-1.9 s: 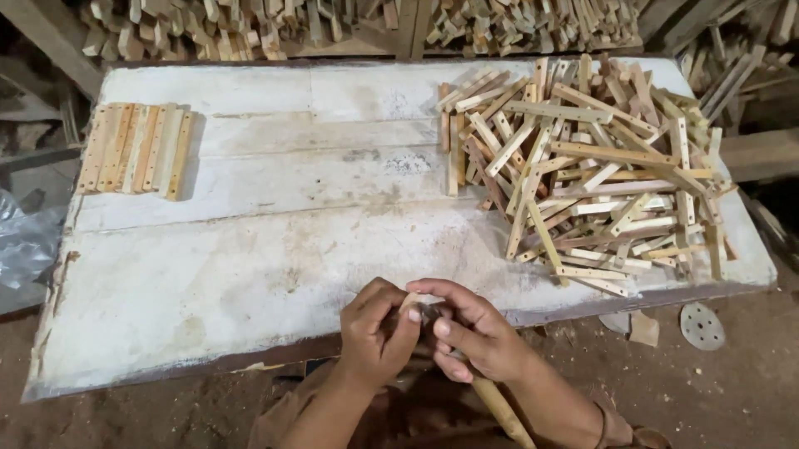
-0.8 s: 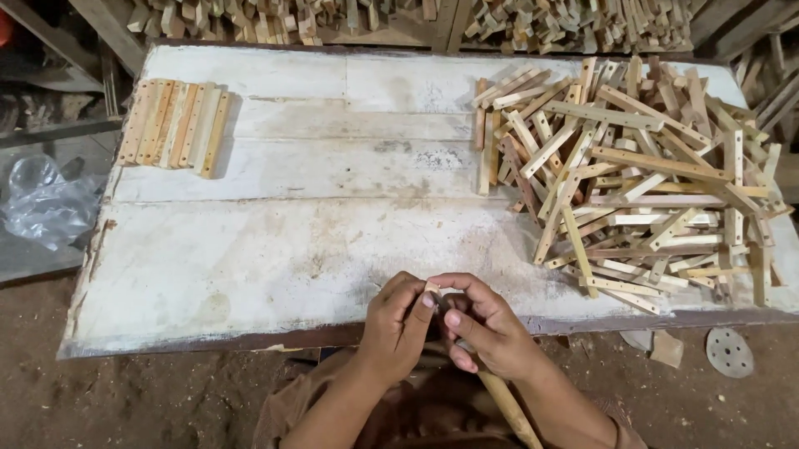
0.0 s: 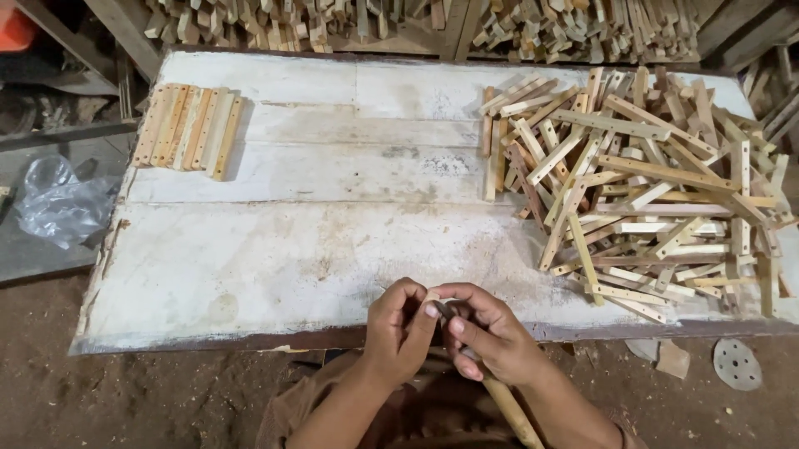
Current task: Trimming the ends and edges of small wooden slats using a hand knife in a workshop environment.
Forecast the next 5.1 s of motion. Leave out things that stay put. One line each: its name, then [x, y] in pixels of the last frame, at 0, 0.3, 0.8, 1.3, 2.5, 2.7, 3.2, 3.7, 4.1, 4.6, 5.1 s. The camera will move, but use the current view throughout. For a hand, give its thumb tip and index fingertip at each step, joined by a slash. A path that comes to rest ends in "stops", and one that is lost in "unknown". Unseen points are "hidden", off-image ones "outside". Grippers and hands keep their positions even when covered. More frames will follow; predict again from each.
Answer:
knife with long wooden handle: [494, 385] [497, 381] [493, 386] [496, 385] [501, 371] [489, 381] [502, 372] [493, 397] [494, 399] [503, 385] [492, 402]
small wooden slat with holes: [426, 309] [427, 313] [424, 307] [425, 311] [389, 331] [383, 317] [440, 365] [425, 318] [431, 317] [423, 327] [420, 318]
left hand: [433, 303]/[427, 316] [430, 310]/[434, 317] [428, 301]/[435, 311] [430, 305]/[436, 311] [340, 280]/[370, 315] [330, 282]/[352, 310] [450, 342]/[460, 338] [431, 323]/[434, 316] [428, 327]/[426, 297] [429, 332]/[427, 304] [424, 314]/[424, 319]
right hand: [450, 326]/[430, 299] [453, 315]/[433, 288] [450, 324]/[431, 287] [451, 322]/[431, 293] [466, 306]/[448, 276] [436, 327]/[423, 307] [443, 322]/[439, 280] [444, 332]/[433, 299] [444, 332]/[431, 300] [455, 313]/[437, 288] [444, 339]/[426, 304]

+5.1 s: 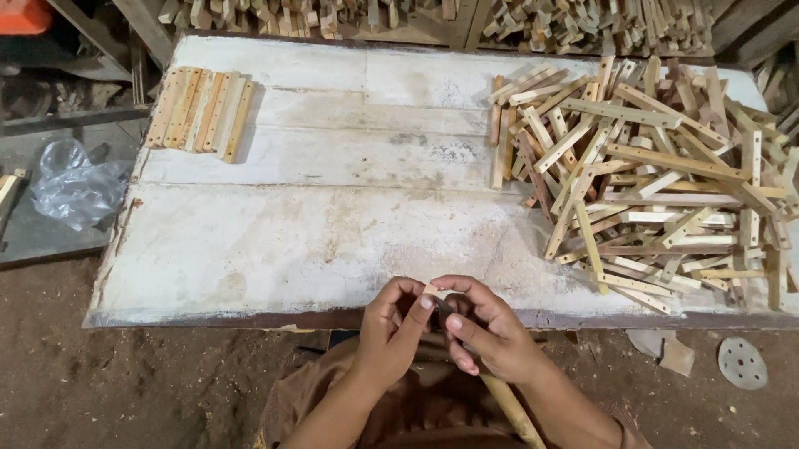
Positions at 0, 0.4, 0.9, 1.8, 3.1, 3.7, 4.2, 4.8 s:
knife with long wooden handle: [494, 384] [494, 382] [494, 379] [493, 387] [507, 366] [494, 384] stops
right hand: [449, 322]/[432, 288] [448, 319]/[430, 292] [449, 318]/[429, 292] [446, 323]/[426, 289] [469, 301]/[450, 269] [447, 320]/[430, 291] [446, 324]/[429, 294] [448, 324]/[428, 297]

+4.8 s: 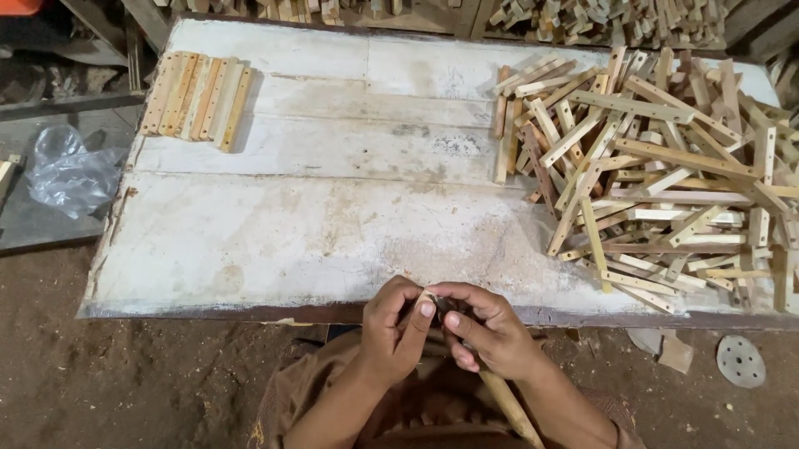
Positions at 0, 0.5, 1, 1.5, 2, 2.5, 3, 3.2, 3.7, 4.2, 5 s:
knife with long wooden handle: [493, 383] [498, 378] [492, 381] [489, 379] [528, 347] [461, 293] [352, 166] [323, 158] [324, 156] [492, 312] [614, 346]
small wooden slat with holes: [423, 306] [419, 303] [418, 299] [418, 304] [402, 325] [378, 263] [261, 123] [246, 109] [237, 99] [242, 108] [242, 108]
left hand: [428, 303]/[426, 312] [414, 297]/[431, 313] [420, 295]/[415, 316] [421, 300]/[409, 322] [415, 303]/[422, 268] [382, 292]/[375, 258] [249, 162]/[244, 160] [248, 152]/[237, 149] [246, 143]/[226, 143] [407, 220]/[405, 215] [558, 247]/[544, 209]
right hand: [449, 320]/[429, 292] [457, 314]/[437, 273] [444, 318]/[424, 282] [442, 318]/[423, 292] [513, 284]/[472, 276] [391, 220]/[398, 225] [301, 103]/[310, 92] [266, 98]/[278, 91] [246, 84]/[269, 82] [430, 229]/[414, 226] [642, 252]/[612, 223]

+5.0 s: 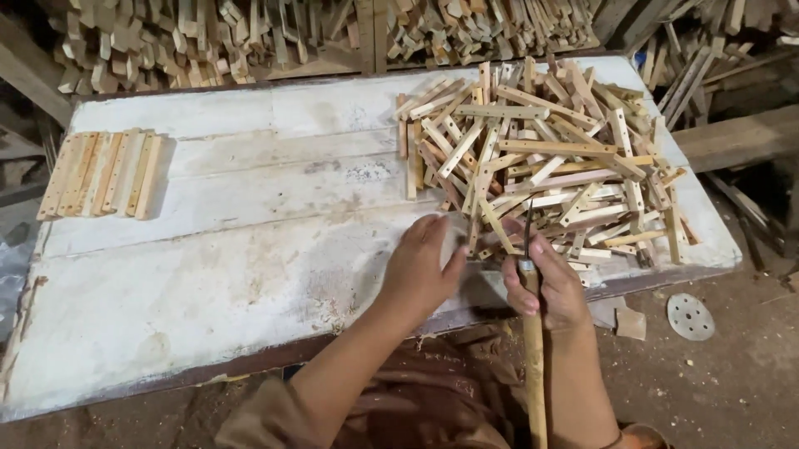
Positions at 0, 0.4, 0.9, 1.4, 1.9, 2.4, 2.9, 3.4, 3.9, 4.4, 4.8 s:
knife with long wooden handle: [533, 334] [536, 321] [447, 368] [422, 390] [424, 393] [450, 365] [416, 406] [433, 384] [422, 402] stops
small wooden slat with holes: [478, 215] [472, 198] [365, 292] [349, 312] [349, 316] [350, 333] [345, 331] [347, 351] [351, 330] stops
left hand: [464, 253]/[448, 220] [481, 178]/[475, 181] [374, 290]/[365, 272] [346, 309]/[339, 294] [347, 313]/[339, 298] [357, 332]/[350, 320] [349, 330]/[344, 330] [356, 350]/[351, 345] [347, 327]/[349, 330] [343, 331]/[342, 333] [345, 333]/[342, 334]
right hand: [536, 243]/[510, 221] [530, 250]/[516, 219] [392, 300]/[376, 267] [365, 330]/[352, 302] [367, 330]/[350, 307] [400, 290]/[386, 269] [365, 349]/[347, 319] [383, 317]/[362, 295] [368, 346]/[351, 315] stops

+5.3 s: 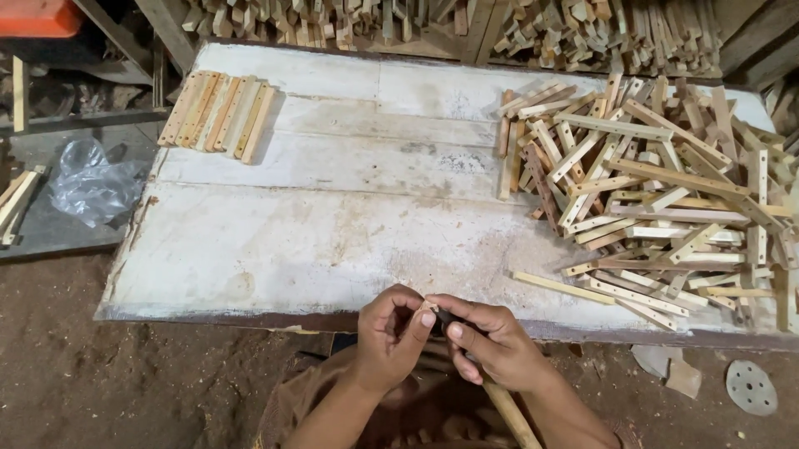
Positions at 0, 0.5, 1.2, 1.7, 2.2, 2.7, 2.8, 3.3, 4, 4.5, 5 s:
knife with long wooden handle: [497, 394] [495, 395] [500, 391] [499, 390] [506, 387] [497, 392] [496, 393] [497, 397] [498, 383] [511, 379] [503, 391]
small wooden slat with holes: [424, 313] [423, 317] [428, 304] [430, 310] [428, 317] [428, 309] [427, 310] [429, 315] [397, 304] [434, 363] [437, 306]
left hand: [427, 313]/[424, 316] [430, 315]/[423, 316] [435, 303]/[443, 307] [436, 311]/[444, 314] [431, 316]/[450, 313] [433, 310]/[427, 312] [432, 311]/[425, 315] [433, 317]/[424, 319] [348, 279]/[371, 301] [457, 341]/[469, 308] [438, 313]/[439, 283]
right hand: [453, 331]/[428, 298] [449, 332]/[429, 310] [455, 326]/[436, 292] [454, 328]/[437, 302] [467, 317]/[450, 290] [451, 329]/[431, 300] [449, 329]/[430, 302] [452, 334]/[432, 305] [445, 324]/[433, 296] [454, 326]/[450, 284] [456, 323]/[445, 295]

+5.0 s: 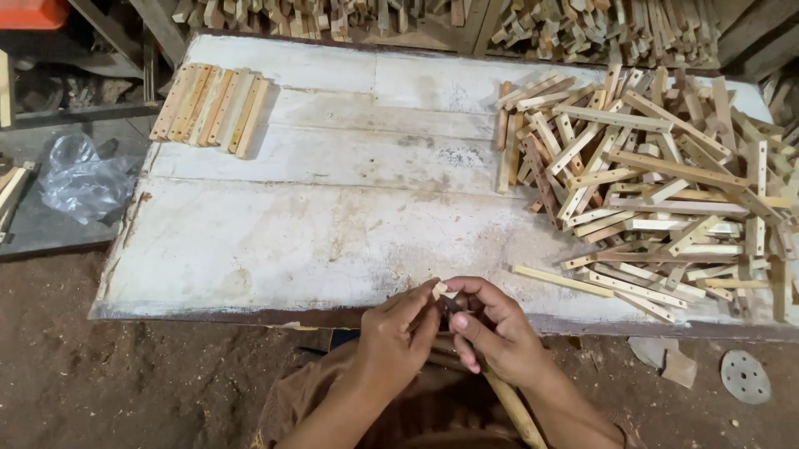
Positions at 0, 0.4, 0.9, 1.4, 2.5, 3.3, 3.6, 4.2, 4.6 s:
left hand: [436, 309]/[438, 279] [437, 312]/[437, 280] [431, 300]/[446, 296] [434, 303]/[429, 318] [431, 306]/[435, 319] [433, 310]/[433, 320] [432, 307]/[432, 321] [429, 303]/[434, 316] [433, 308]/[424, 328]
right hand: [454, 319]/[443, 291] [457, 316]/[443, 291] [472, 316]/[452, 280] [451, 327]/[436, 300] [454, 326]/[435, 292] [454, 329]/[434, 300] [451, 324]/[432, 301] stops

